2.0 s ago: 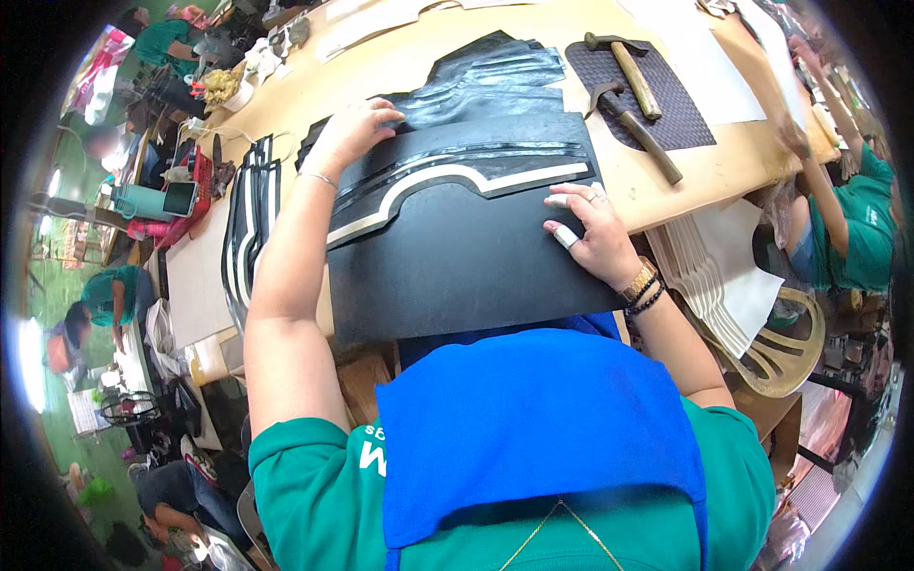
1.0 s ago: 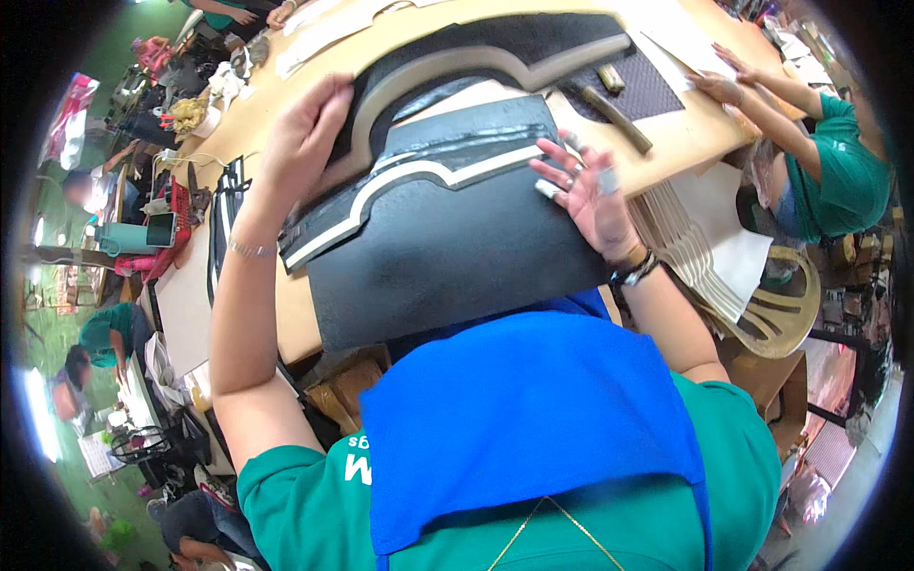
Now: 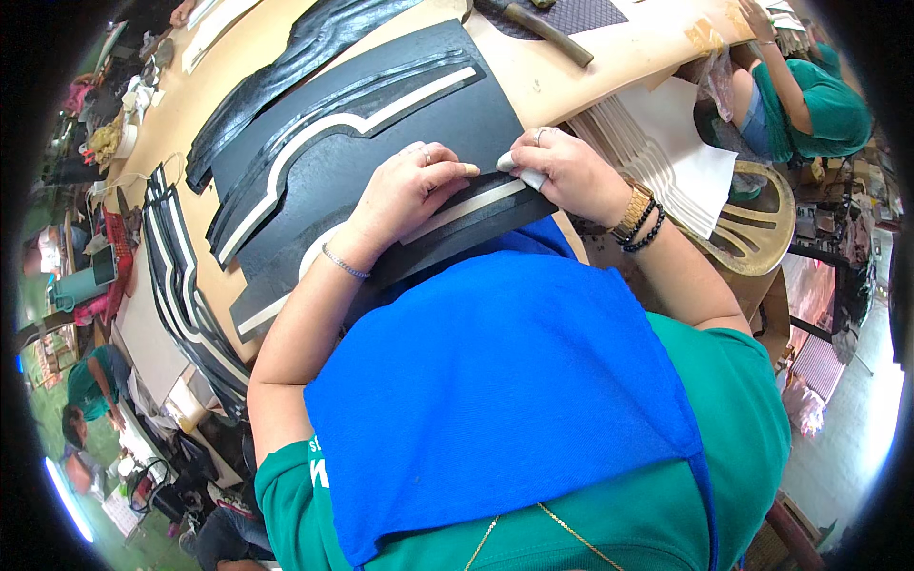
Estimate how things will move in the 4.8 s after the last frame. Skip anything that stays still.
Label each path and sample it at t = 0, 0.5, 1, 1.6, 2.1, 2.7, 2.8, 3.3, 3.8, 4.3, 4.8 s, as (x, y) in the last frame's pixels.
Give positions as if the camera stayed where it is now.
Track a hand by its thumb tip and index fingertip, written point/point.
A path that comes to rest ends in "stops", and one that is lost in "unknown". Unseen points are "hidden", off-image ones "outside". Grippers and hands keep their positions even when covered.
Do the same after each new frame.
black leather piece with cream arched strip: (411, 231) (424, 228) (444, 212) (476, 182) (514, 162) (496, 168) (507, 170) (530, 174) (535, 176) (545, 176) (551, 176)
left hand: (458, 186)/(472, 174) (453, 191)/(471, 179) (463, 184)/(469, 175) (477, 171)/(487, 158) (506, 155)/(511, 144) (479, 169)/(488, 155) (500, 165)/(508, 152) (512, 167)/(522, 153) (481, 188)/(497, 171) (469, 190)/(473, 180) (458, 202)/(471, 182)
right hand: (520, 172)/(507, 164) (544, 178)/(530, 164) (531, 156)/(536, 165) (538, 164)/(538, 170) (544, 166)/(541, 172) (543, 172)/(543, 179) (545, 176)/(543, 178) (547, 174)/(553, 175) (555, 181)/(569, 181) (573, 192)/(581, 188) (578, 188)/(589, 186)

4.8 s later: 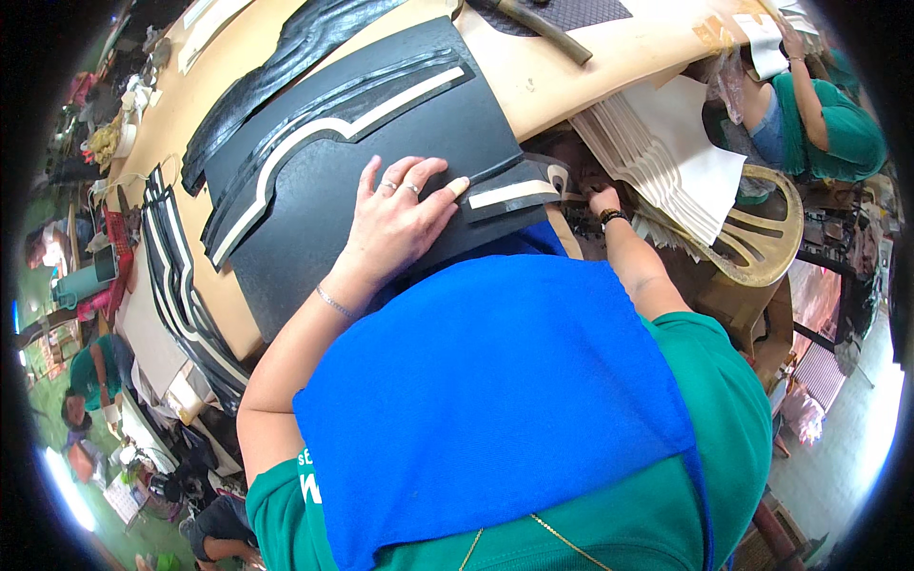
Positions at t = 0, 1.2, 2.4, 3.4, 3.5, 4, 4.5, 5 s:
black leather piece with cream arched strip: (551, 174) (328, 74) (295, 150) (308, 136) stops
black leather piece with cream arched strip: (274, 69) (274, 69) (274, 69) (278, 69) (274, 69) (257, 258) (382, 232) (413, 221)
left hand: (446, 206)/(459, 186) (239, 188)/(240, 158) (259, 206)/(253, 202) (302, 383)/(296, 384) (301, 376)/(293, 382) (264, 278)/(238, 262) (399, 226)/(384, 193) (442, 194)/(449, 181)
right hand: (580, 186)/(592, 184) outside (306, 154)/(296, 143) (316, 54)/(307, 49) (308, 41)/(301, 39) (275, 244)/(250, 232) (472, 183)/(465, 168) (504, 175)/(482, 170)

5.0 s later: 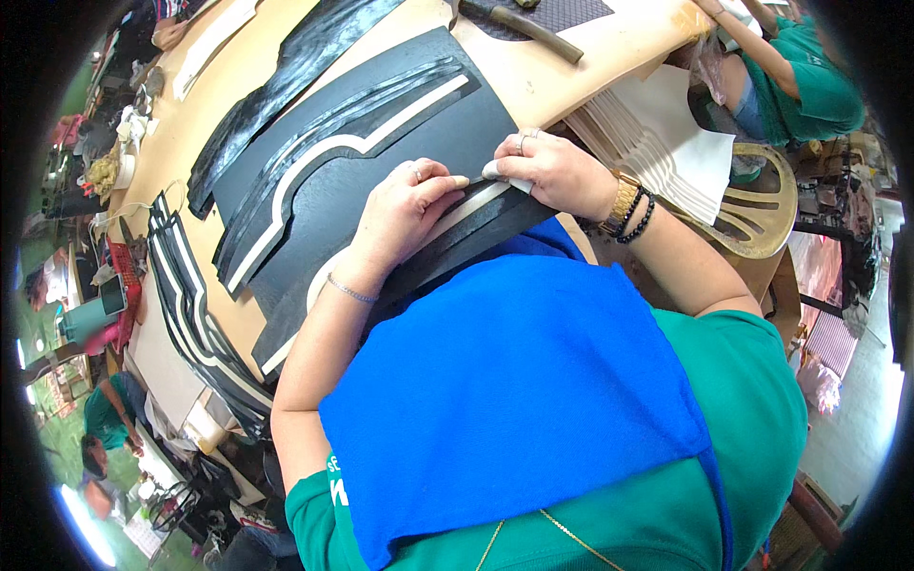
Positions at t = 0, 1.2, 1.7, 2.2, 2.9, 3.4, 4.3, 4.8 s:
black leather piece with cream arched strip: (433, 226) (473, 200) (509, 171) (506, 162) (515, 164) (527, 166) (545, 172) (552, 173)
left hand: (456, 198)/(462, 185) (478, 177)/(485, 167) (504, 160)/(509, 151) (494, 166)/(493, 158) (500, 167)/(507, 155) (477, 186)/(489, 171) (459, 200)/(467, 186) (476, 221)/(480, 185)
right hand: (514, 175)/(493, 172) (535, 153)/(541, 162) (545, 158)/(544, 166) (550, 170)/(546, 170) (550, 172)/(549, 179) (551, 174)/(553, 177) (569, 182)/(578, 184) (577, 181)/(588, 180)

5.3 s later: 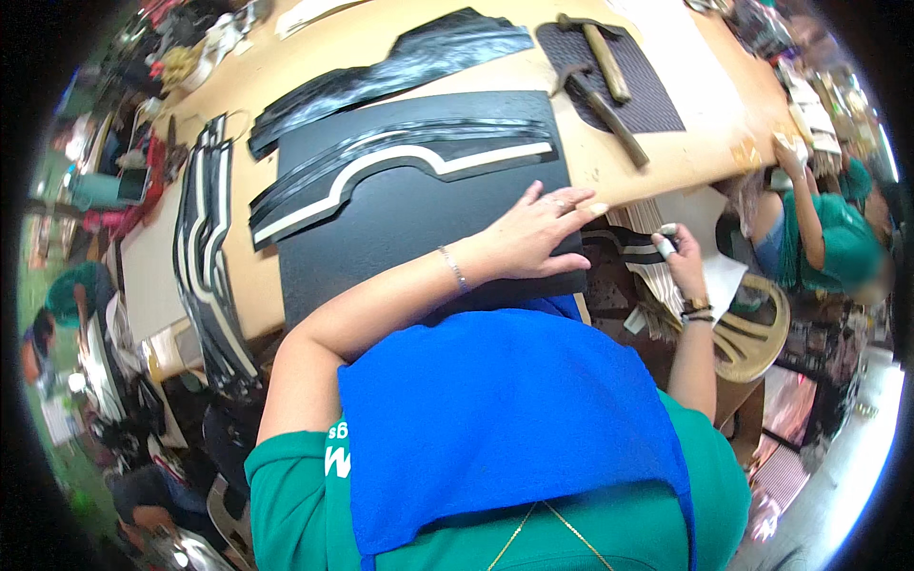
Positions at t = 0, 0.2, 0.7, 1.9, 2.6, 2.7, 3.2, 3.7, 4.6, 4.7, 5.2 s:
black leather piece with cream arched strip: (607, 240) (609, 250) (438, 118) (376, 157) (374, 159) (373, 161) (214, 178) (186, 251) stops
black leather piece with cream arched strip: (386, 77) (386, 77) (386, 77) (386, 77) (386, 77) (386, 77) (386, 77) (386, 77) (403, 69) (400, 68) (424, 122)
stack of black leather pieces with cream strips: (381, 137) (381, 137) (381, 137) (381, 137) (377, 141) (376, 144) (215, 170) (191, 252) stops
hammer with dark wooden handle: (601, 110) (601, 110) (601, 110) (439, 128) (451, 122) (467, 119) (605, 109) (606, 119) stops
left hand: (583, 268)/(600, 208) (588, 281)/(606, 207) (346, 164)/(347, 150) (377, 184)/(320, 141) (349, 174)/(325, 137) (349, 185)/(326, 154) (219, 254)/(196, 236) (321, 133)/(307, 110) (365, 81)/(361, 76) (358, 66)/(355, 62) (348, 136)/(351, 136)
right hand: (652, 241)/(655, 235) (644, 229)/(645, 206) (666, 95)/(658, 83) (465, 165)/(486, 153) (477, 150)/(497, 143) (502, 147)/(517, 139) (617, 123)/(629, 109) (471, 191)/(473, 131) (470, 185)/(480, 140) (470, 185)/(480, 141) (599, 117)/(552, 104)

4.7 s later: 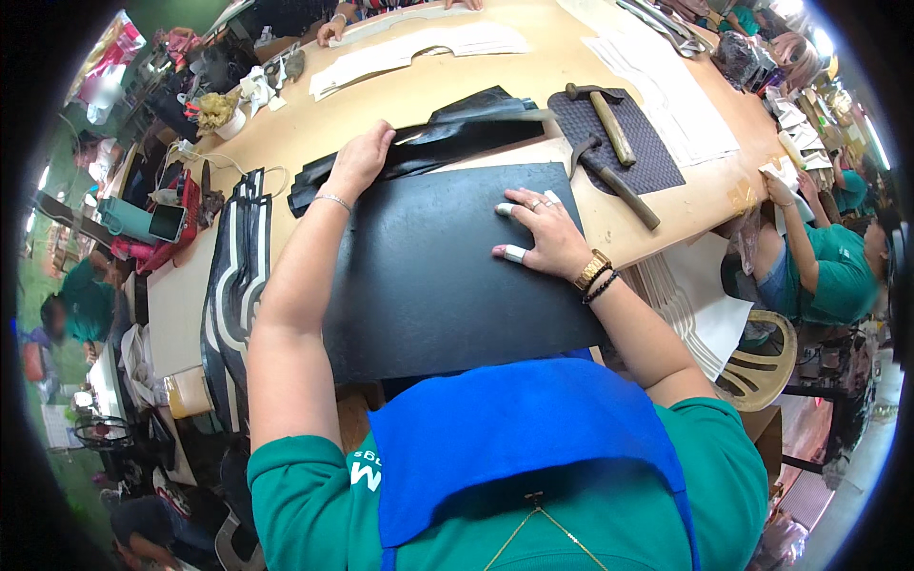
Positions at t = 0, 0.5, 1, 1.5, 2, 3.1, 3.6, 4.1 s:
black leather piece with cream arched strip: (428, 140) (456, 195) (502, 256) (506, 306) (491, 319) (540, 318) (563, 303) (562, 296)
left hand: (391, 137)/(387, 133) (389, 206)/(390, 206) (504, 255)/(499, 215) (539, 292)/(545, 265) (534, 290)/(547, 284) (557, 295)/(567, 289) (569, 290)/(579, 283) (564, 292)/(570, 284)
right hand: (497, 252)/(504, 212) (608, 186)/(566, 174) (547, 271)/(553, 259) (576, 280)/(569, 261) (584, 290)/(572, 281) (595, 293)/(596, 302) (592, 303)/(590, 308) (592, 311)/(591, 310)

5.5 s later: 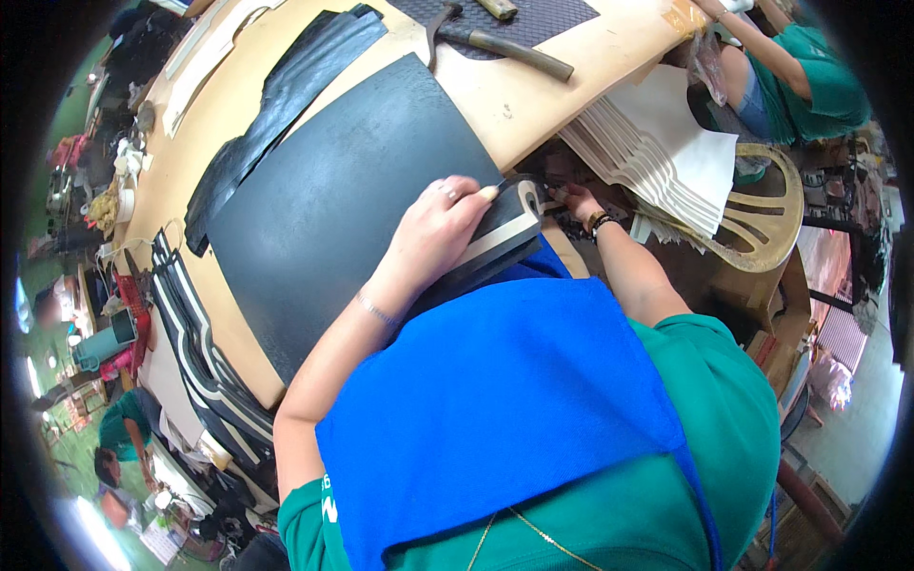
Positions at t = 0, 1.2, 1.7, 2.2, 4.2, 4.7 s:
black leather piece with cream arched strip: (523, 193) (535, 193) (575, 225) (473, 247) (302, 185) (302, 185)
black leather piece with cream arched strip: (267, 120) (267, 120) (267, 120) (267, 120) (137, 107) (342, 295)
left hand: (472, 215)/(481, 200) (426, 257)/(437, 236) (518, 217)/(514, 165) (499, 271)/(503, 211) (141, 140)/(137, 132) (303, 300)/(310, 278)
right hand: (543, 190)/(548, 191) (571, 193)/(579, 187) (620, 197)/(631, 190) (677, 39)/outside (425, 203)/(414, 176) (453, 246)/(438, 220)

